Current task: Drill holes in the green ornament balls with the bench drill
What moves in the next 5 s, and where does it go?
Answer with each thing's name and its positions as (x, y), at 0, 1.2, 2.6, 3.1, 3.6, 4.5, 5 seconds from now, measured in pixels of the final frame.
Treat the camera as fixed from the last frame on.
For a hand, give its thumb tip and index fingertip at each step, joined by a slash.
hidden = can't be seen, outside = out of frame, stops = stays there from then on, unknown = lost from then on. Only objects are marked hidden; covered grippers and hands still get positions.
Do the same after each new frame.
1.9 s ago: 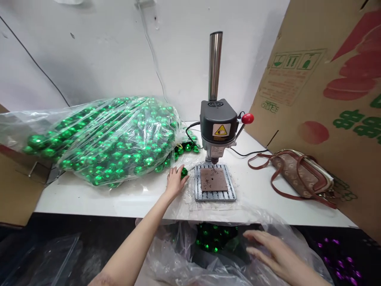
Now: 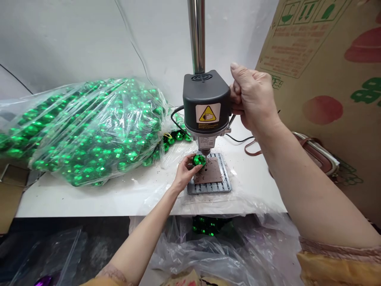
drill feed lever with red knob: (233, 116) (234, 116) (234, 138) (234, 139) (234, 126) (236, 121) (234, 122)
green ornament ball: (199, 161) (206, 166) (207, 167) (207, 167) (205, 167) hidden hidden
left hand: (202, 165)/(197, 155) (211, 171)/(205, 161) (211, 172)/(205, 161) (212, 173)/(205, 161) (210, 172)/(203, 163) (186, 140)/(188, 136) unknown
right hand: (230, 62)/(241, 90) (232, 63)/(240, 91) (239, 141)/(253, 161) (236, 153)/(249, 167) (235, 90)/(245, 117) (234, 86)/(244, 110) (233, 83)/(243, 110)

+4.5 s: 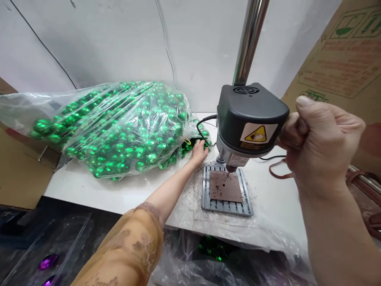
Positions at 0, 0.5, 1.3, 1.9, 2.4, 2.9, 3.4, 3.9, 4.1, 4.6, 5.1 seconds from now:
drill feed lever with red knob: (279, 141) (278, 140) (280, 145) (281, 146) (281, 149) (277, 157) (272, 158) (271, 160) (275, 156) (279, 149) (277, 146)
green ornament ball: (206, 145) (211, 154) (224, 177) (229, 181) (230, 182) (230, 182) (230, 182) (230, 182) (230, 181) (230, 263) hidden
right hand: (295, 103)/(306, 133) (297, 100)/(304, 133) (303, 96)/(307, 132) (310, 93)/(308, 133) (309, 106)/(308, 144) (304, 150)/(309, 183) (288, 168)/(301, 193) (278, 179)/(293, 199) (295, 157)/(299, 185) (301, 108)/(308, 141) (302, 108)/(305, 141)

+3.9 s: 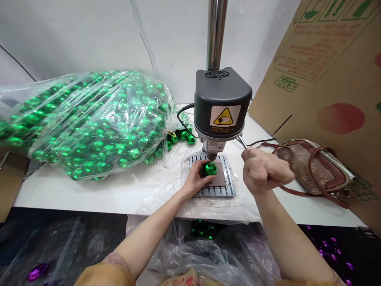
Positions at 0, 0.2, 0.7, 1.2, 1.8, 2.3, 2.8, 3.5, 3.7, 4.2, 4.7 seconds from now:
drill feed lever with red knob: (243, 144) (244, 139) (246, 133) (244, 129) (247, 131) (248, 131) (249, 131) (245, 139) (244, 139) (243, 142) (243, 143)
green ornament ball: (211, 169) (210, 168) (210, 238) hidden hidden hidden hidden hidden hidden hidden hidden
green ornament ball: (191, 140) (191, 140) (191, 140) (191, 141) (195, 165) (207, 167) (213, 169) stops
left hand: (215, 176)/(209, 162) (215, 176)/(209, 161) (212, 252)/(215, 231) (195, 144)/(196, 136) (194, 161)/(194, 154) (208, 171)/(204, 159) (216, 176)/(210, 162) stops
right hand: (248, 161)/(261, 177) (259, 138)/(264, 164) (261, 90)/(268, 122) (262, 90)/(266, 123) (264, 88)/(267, 122) (267, 84)/(268, 122) (278, 83)/(269, 120) (265, 136)/(270, 162) (263, 141)/(269, 165) (252, 155)/(266, 173) (251, 156)/(262, 176)

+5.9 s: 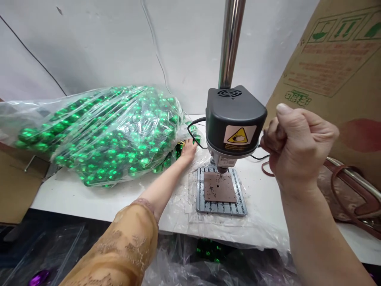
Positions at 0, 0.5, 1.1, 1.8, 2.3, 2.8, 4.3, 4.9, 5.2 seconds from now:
drill feed lever with red knob: (261, 145) (263, 146) (265, 148) (265, 149) (261, 156) (259, 157) (261, 144) (263, 147) (264, 147)
green ornament ball: hidden hidden (214, 178) (220, 182) (221, 182) (221, 181) hidden hidden hidden
green ornament ball: hidden hidden (205, 154) (205, 154) (205, 154) (205, 154) (197, 150) (219, 181) (223, 184)
right hand: (277, 108)/(283, 139) (279, 106)/(282, 139) (283, 104)/(284, 139) (284, 108)/(285, 144) (282, 154)/(287, 183) (271, 173)/(284, 193) (278, 103)/(281, 132) (278, 101)/(283, 130) (280, 99)/(284, 130)

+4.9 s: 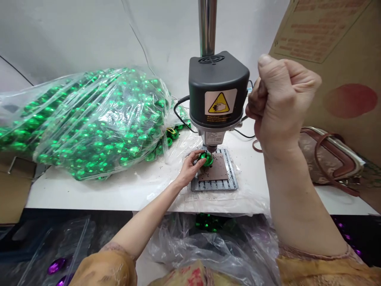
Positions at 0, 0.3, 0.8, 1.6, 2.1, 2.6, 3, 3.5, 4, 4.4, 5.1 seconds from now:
drill feed lever with red knob: (245, 118) (246, 118) (246, 118) (244, 129) (243, 131) (243, 120) (243, 117) (242, 115) (248, 104) (246, 110) (250, 110)
green ornament ball: (207, 160) (210, 162) (213, 162) (212, 161) (211, 162) (209, 162) (202, 224) hidden hidden hidden hidden
green ornament ball: hidden hidden hidden hidden hidden hidden hidden hidden hidden (184, 158) (203, 161)
left hand: (205, 158)/(205, 152) (210, 163)/(208, 155) (217, 168)/(213, 155) (217, 168)/(213, 156) (216, 168)/(213, 155) (215, 167)/(210, 155) (219, 241)/(221, 215) (178, 137)/(183, 134) (177, 138)/(182, 133) (179, 150)/(186, 152) (208, 167)/(202, 155)
right hand: (259, 60)/(264, 94) (261, 57)/(266, 95) (263, 60)/(266, 99) (266, 126)/(272, 153) (255, 143)/(268, 162) (262, 81)/(266, 117) (258, 71)/(263, 105) (260, 65)/(264, 102) (254, 45)/(255, 79) (250, 47)/(254, 82) (259, 35)/(258, 83)

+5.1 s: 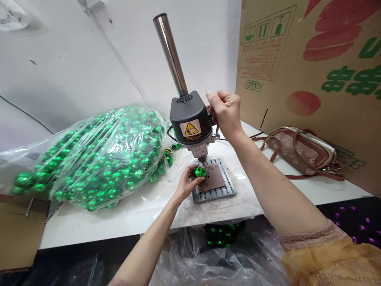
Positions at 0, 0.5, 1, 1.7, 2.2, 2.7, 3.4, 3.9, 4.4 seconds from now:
drill feed lever with red knob: (216, 128) (217, 127) (217, 127) (211, 137) (213, 142) (215, 144) (214, 145) (211, 135) (211, 136)
green ornament ball: (200, 172) (205, 172) (207, 173) (208, 173) (209, 173) (210, 174) (209, 174) (220, 236) hidden
left hand: (205, 177)/(199, 167) (211, 178)/(204, 166) (214, 179)/(205, 167) (214, 179)/(208, 166) (215, 180)/(209, 167) (216, 180)/(209, 167) (215, 180)/(208, 167) (233, 259)/(226, 227) (177, 152)/(177, 157)
right hand: (205, 88)/(217, 110) (207, 86)/(218, 109) (206, 88)/(217, 110) (217, 104)/(223, 131) (224, 136)/(234, 154) (224, 147)/(240, 158) (222, 143)/(235, 157) (213, 109)/(221, 125) (213, 109)/(220, 126)

